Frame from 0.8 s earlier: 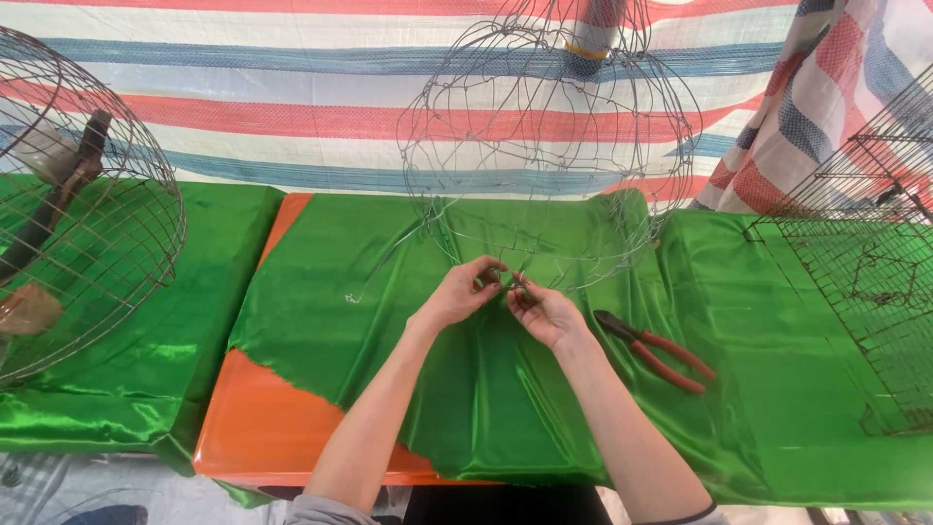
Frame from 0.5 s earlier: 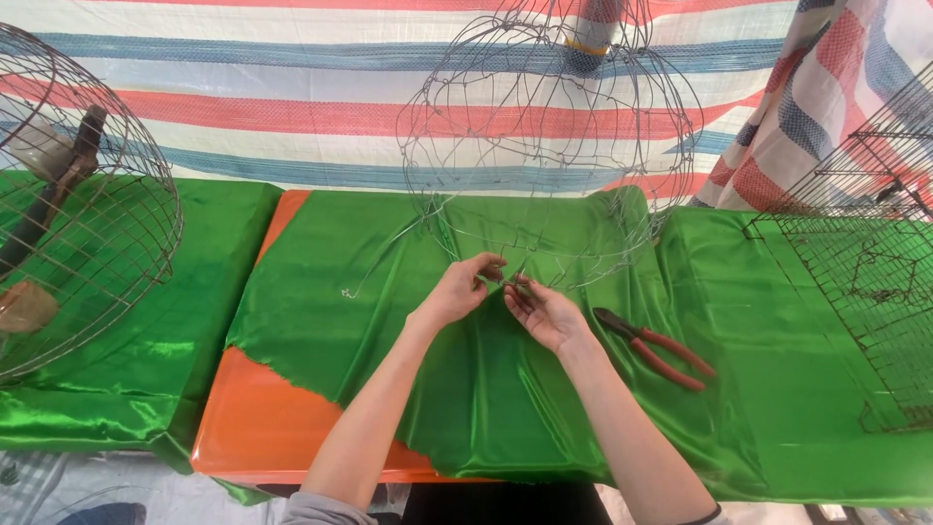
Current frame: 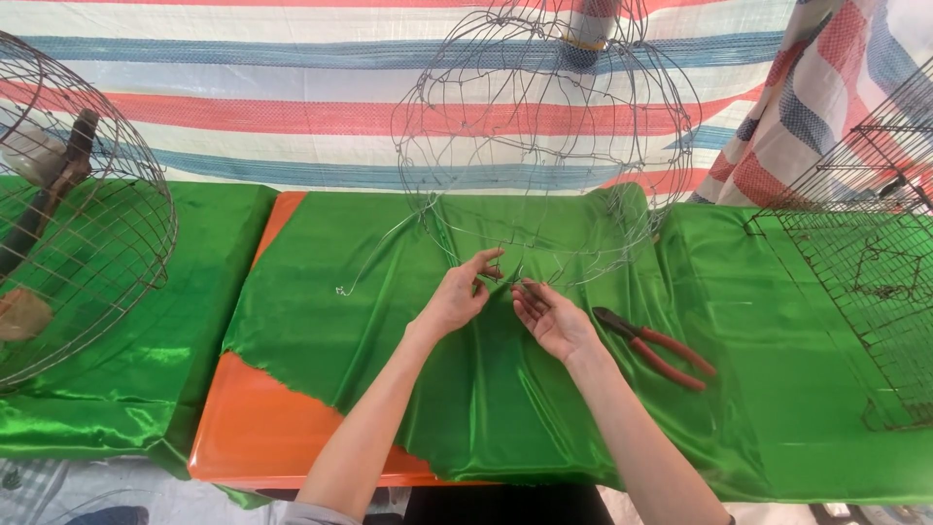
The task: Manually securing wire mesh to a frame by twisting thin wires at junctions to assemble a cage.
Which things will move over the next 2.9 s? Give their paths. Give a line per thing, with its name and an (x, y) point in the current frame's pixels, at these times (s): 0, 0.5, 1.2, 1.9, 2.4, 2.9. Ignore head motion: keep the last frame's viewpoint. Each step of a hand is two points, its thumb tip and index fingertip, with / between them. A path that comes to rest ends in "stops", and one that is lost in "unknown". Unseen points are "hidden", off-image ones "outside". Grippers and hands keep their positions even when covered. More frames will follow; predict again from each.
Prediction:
left hand: (478, 294)/(503, 253) (499, 288)/(506, 274) (500, 292)/(503, 283) (499, 287)/(500, 277) (501, 296)/(502, 260) (420, 256)/(404, 217)
right hand: (542, 283)/(526, 281) (508, 293)/(516, 284) (513, 292)/(521, 301) (513, 289)/(524, 300) stops

